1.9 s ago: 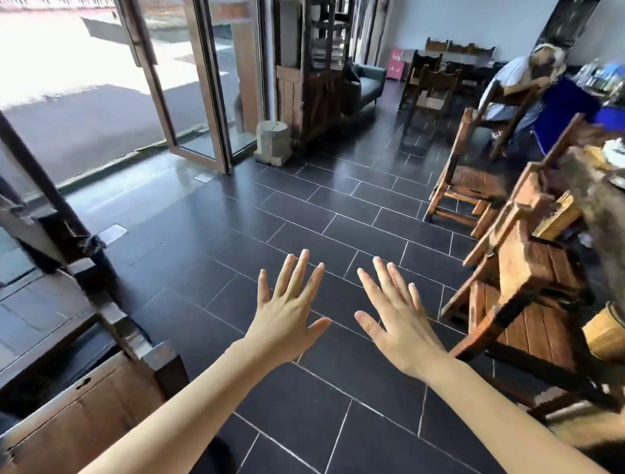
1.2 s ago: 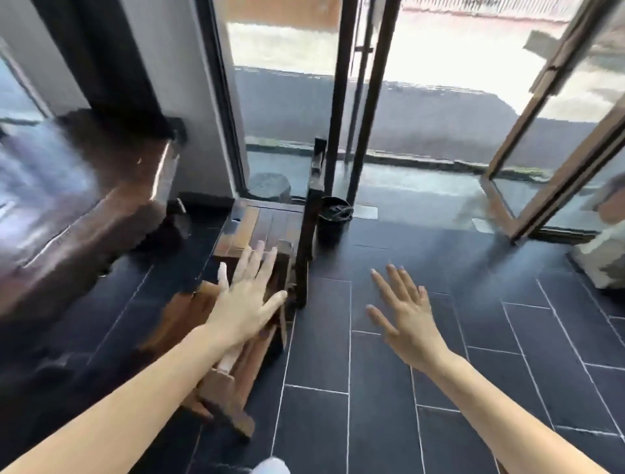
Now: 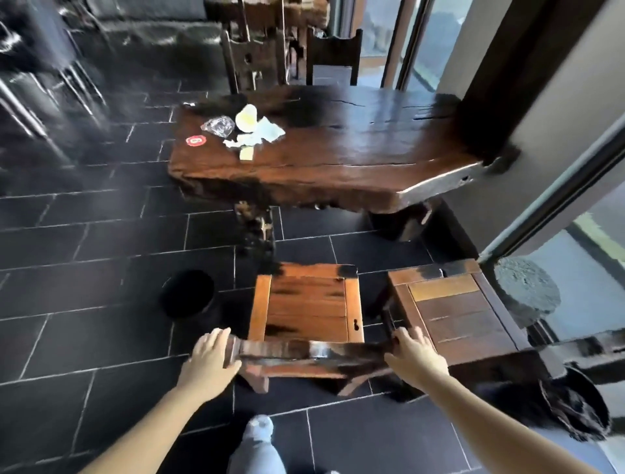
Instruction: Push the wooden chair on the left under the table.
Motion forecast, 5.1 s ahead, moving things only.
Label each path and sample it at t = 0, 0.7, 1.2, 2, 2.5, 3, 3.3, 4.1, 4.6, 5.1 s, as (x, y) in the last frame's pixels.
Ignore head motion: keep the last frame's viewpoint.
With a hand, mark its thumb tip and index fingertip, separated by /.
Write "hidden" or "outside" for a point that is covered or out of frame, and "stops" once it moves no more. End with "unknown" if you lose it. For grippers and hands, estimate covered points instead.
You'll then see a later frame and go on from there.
wooden chair with orange slatted seat: (308, 323) (303, 305) (304, 269) (304, 262) (306, 266) (309, 260) (309, 261) (308, 265) (307, 262) (288, 265)
left hand: (241, 357)/(225, 326) (240, 310)/(236, 297) (253, 254)/(250, 245) (258, 250)/(257, 237) (265, 254)/(259, 240) (272, 250)/(269, 235) (279, 247)/(268, 231) (271, 252)/(271, 231) (285, 241)/(280, 238) (400, 210)/(387, 182)
right hand: (386, 353)/(396, 331) (370, 312)/(382, 303) (364, 254)/(373, 247) (373, 239)/(376, 230) (375, 239)/(378, 228) (380, 228)/(384, 220) (382, 235)/(381, 216) (384, 246)/(368, 222) (370, 244)/(366, 229) (402, 217)/(406, 197)

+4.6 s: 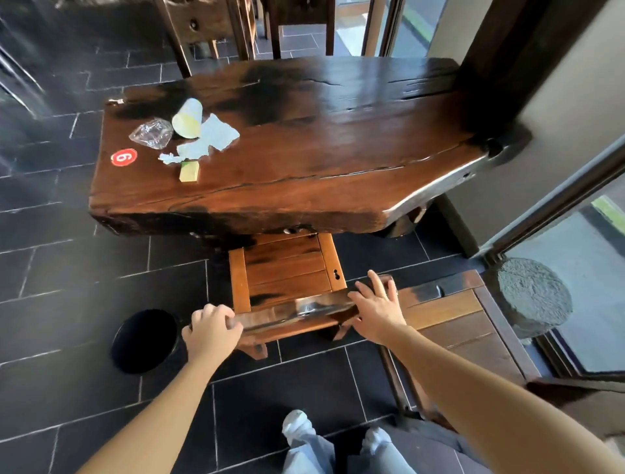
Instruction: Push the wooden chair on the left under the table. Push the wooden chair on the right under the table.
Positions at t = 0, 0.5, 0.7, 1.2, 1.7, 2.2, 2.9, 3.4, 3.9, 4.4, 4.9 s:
wooden chair with orange slatted seat: (289, 285) (275, 291) stops
wooden chair with one yellow slat: (464, 342) (464, 342) (464, 342) (464, 342) (464, 342) (461, 361) (453, 343) (434, 312) (411, 280) (403, 267) (400, 264)
left hand: (238, 323)/(233, 315) (391, 292)/(371, 248) (462, 321)/(439, 277) (595, 373)/(566, 324) outside/(591, 462) (576, 451)/(581, 460) (548, 416)/(562, 423) (516, 354)/(527, 355) (467, 284)/(470, 286) (434, 257)/(433, 257) (421, 250)/(420, 251)
right hand: (354, 315)/(349, 289) (394, 302)/(400, 266) (473, 321)/(476, 281) (580, 362)/(589, 311) outside outside outside outside/(609, 300) (573, 269)/(560, 255) (549, 256)/(540, 244) (542, 259)/(531, 241)

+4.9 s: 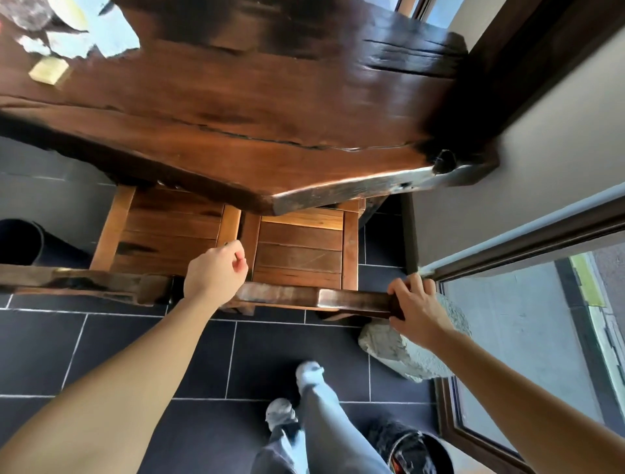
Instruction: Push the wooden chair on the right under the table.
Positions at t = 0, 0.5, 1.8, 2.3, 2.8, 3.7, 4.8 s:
wooden chair with orange slatted seat: (161, 249) (161, 249) (161, 249) (161, 249) (166, 256) (166, 256) (161, 278)
wooden chair with one yellow slat: (298, 262) (301, 264) (297, 282) stops
left hand: (244, 259)/(241, 259) (247, 272)/(241, 278) (218, 332)/(228, 317) (208, 288)/(212, 296) outside outside outside
right hand: (390, 315)/(391, 290) (372, 312)/(371, 287) (378, 354)/(369, 337) (361, 333)/(359, 322) (139, 313)/(172, 276) (149, 330)/(153, 296) (131, 327)/(134, 309)

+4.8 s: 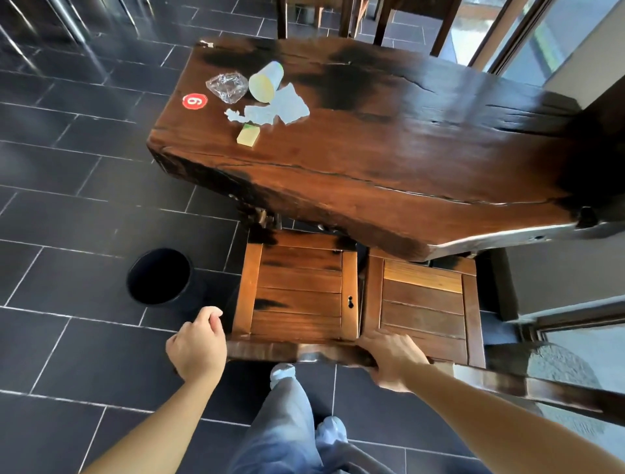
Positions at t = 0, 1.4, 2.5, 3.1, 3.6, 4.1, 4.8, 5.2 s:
wooden chair with orange slatted seat: (296, 308) (282, 296) (296, 296) stops
left hand: (208, 318)/(218, 316) (185, 349)/(192, 328) (331, 331)/(331, 330) (446, 395)/(440, 349) (430, 382)/(441, 351) (430, 387)/(438, 350) (408, 387)/(415, 348) (410, 390)/(416, 354)
right hand: (367, 359)/(358, 342) (349, 379)/(340, 343) (434, 331)/(428, 324) (571, 405)/(558, 376) (572, 398)/(574, 380) (590, 402)/(603, 394) (568, 406)/(574, 392) (573, 413)/(575, 393)

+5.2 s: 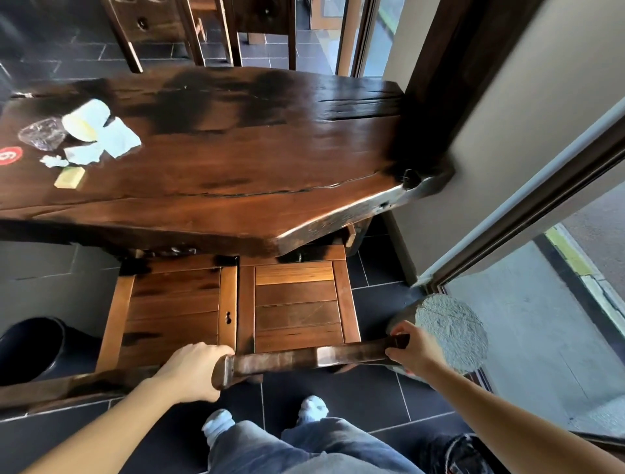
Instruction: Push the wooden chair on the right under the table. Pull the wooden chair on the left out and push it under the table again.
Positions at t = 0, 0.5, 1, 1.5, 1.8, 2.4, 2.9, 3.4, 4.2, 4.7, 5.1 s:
wooden chair with one yellow slat: (297, 316) (296, 315) (278, 295) stops
left hand: (218, 387)/(236, 348) (227, 387)/(232, 350) (203, 399)/(199, 351) outside outside outside outside outside outside outside outside
right hand: (389, 354)/(389, 336) (355, 333)/(358, 318) (225, 353)/(250, 358) outside outside outside outside outside outside outside outside

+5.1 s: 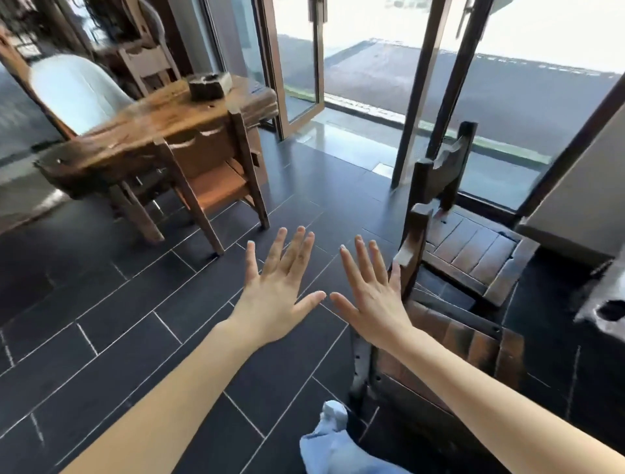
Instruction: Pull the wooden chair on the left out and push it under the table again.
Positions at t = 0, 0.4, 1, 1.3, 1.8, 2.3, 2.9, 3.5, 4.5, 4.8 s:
wooden chair with dark-edged reddish seat: (439, 337) (439, 337) (439, 337) (428, 321) (427, 323) (417, 317) (447, 333) (489, 346) (497, 341) (497, 337)
left hand: (323, 288)/(306, 227) (376, 190)/(380, 154) (429, 209)/(466, 196) (408, 218)/(436, 219) (409, 224)/(429, 227) (396, 221)/(412, 223) (422, 236)/(443, 238) (460, 248)/(485, 251) (467, 240)/(498, 247) (472, 234)/(506, 241)
right hand: (333, 291)/(343, 244) (373, 199)/(394, 170) (415, 219)/(448, 222) (373, 294)/(380, 304) (365, 297)/(391, 312) (356, 306)/(380, 312) (406, 334)/(433, 340) (464, 363)/(490, 368) (465, 352)/(493, 352) (466, 334)/(486, 336)

